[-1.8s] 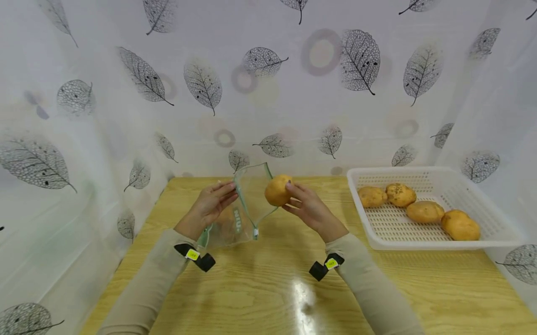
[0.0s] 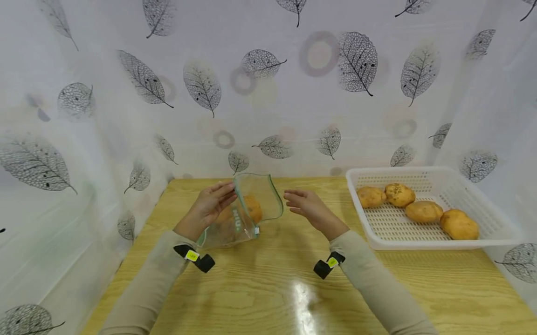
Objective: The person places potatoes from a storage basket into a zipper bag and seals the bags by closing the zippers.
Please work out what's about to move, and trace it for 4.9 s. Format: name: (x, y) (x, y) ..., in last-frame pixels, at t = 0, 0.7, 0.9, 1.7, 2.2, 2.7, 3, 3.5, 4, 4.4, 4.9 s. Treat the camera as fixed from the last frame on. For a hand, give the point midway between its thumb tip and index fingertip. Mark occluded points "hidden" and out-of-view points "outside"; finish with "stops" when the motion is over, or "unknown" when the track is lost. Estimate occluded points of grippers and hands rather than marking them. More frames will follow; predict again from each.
oval yellow potato: (371, 197) (371, 197) (371, 197) (371, 197) (371, 197) (366, 196) (366, 196) (366, 193) (365, 179) (352, 172) (316, 178)
right hand: (286, 193) (324, 167) (337, 159) (359, 173) (362, 190) (362, 196) (363, 197) (365, 193) (369, 180) (357, 169) (325, 172)

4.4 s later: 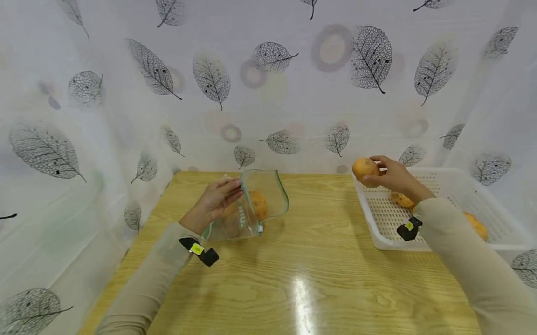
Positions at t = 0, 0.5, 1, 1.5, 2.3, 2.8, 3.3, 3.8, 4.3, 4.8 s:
clear zipper bag with green trim: (248, 207) (248, 206) (247, 207) (248, 207) (248, 207) (249, 208) (245, 208) (229, 193) (225, 186) (230, 193)
yellow potato: (227, 210) (228, 210) (228, 210) (228, 210) (229, 211) (229, 211) (227, 211) (212, 211) (206, 208) (209, 213)
round yellow potato: (254, 205) (255, 206) (254, 205) (255, 205) (255, 207) (256, 208) (253, 208) (235, 198) (224, 207) (219, 220)
oval yellow potato: (366, 171) (330, 176) (301, 188) (280, 196) (275, 203) (277, 206) (274, 205) (253, 193) (247, 190) (249, 194)
left hand: (239, 181) (239, 181) (239, 181) (240, 181) (241, 181) (242, 181) (239, 181) (215, 158) (207, 145) (217, 154)
right hand: (366, 168) (334, 170) (306, 186) (284, 196) (285, 201) (292, 210) (286, 211) (275, 194) stops

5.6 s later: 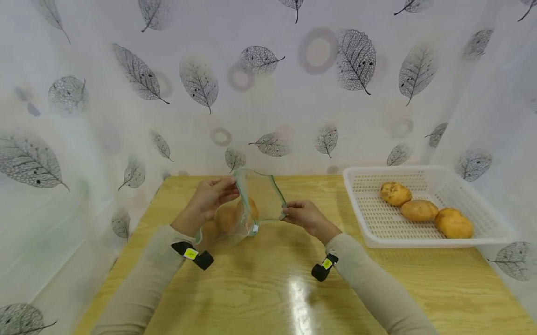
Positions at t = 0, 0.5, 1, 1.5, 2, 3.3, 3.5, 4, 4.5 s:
right hand: (284, 209) (285, 210) (317, 179) (373, 160) (402, 164) (388, 188) (388, 190) (389, 190) (392, 177)

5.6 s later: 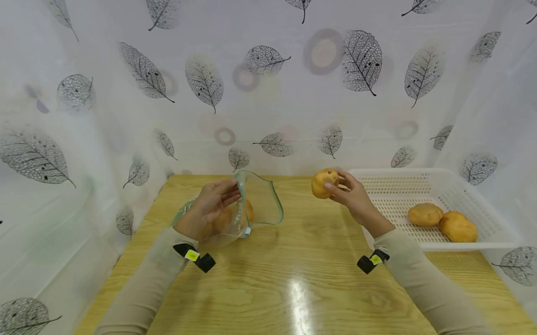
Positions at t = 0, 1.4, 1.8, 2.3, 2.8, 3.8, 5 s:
yellow potato with dark spots: (326, 183) (275, 211) (264, 211) (262, 211) (259, 209) stops
right hand: (330, 177) (281, 206) (279, 208) (290, 201) (323, 183) (411, 189) (415, 211)

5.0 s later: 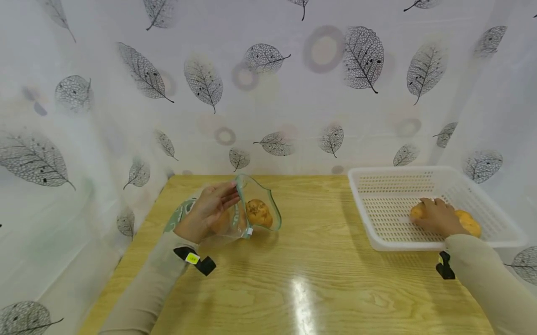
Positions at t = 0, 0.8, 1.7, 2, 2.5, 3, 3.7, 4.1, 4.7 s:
long yellow potato: (425, 213) (414, 204) (367, 191) (359, 191) (325, 197) (295, 204) (282, 209) (269, 212) (259, 216)
right hand: (419, 210) (408, 201) (367, 184) (360, 183) (329, 189) (300, 198) (283, 206) (274, 208) (261, 215)

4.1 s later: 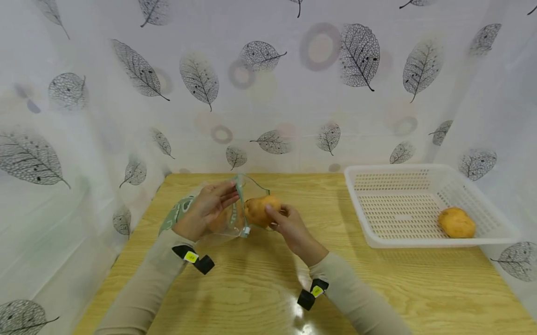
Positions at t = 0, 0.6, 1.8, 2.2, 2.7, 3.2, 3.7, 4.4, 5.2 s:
clear zipper bag with green trim: (227, 210) (226, 210) (225, 206) (212, 200) (208, 194) (207, 196) (207, 195) (214, 204) (233, 210)
yellow potato with dark spots: (251, 209) (254, 206) (244, 198) (230, 192) (214, 188) (219, 191) (224, 194) hidden hidden
long yellow potato: (265, 210) (254, 214) (252, 206) (239, 198) (225, 191) (217, 192) (207, 192) hidden hidden
left hand: (235, 184) (236, 185) (219, 174) (198, 165) (183, 156) (182, 159) (180, 156) (188, 155) (232, 176)
right hand: (270, 206) (257, 214) (268, 212) (258, 198) (251, 192) (247, 189) (250, 189) (265, 187) (305, 195)

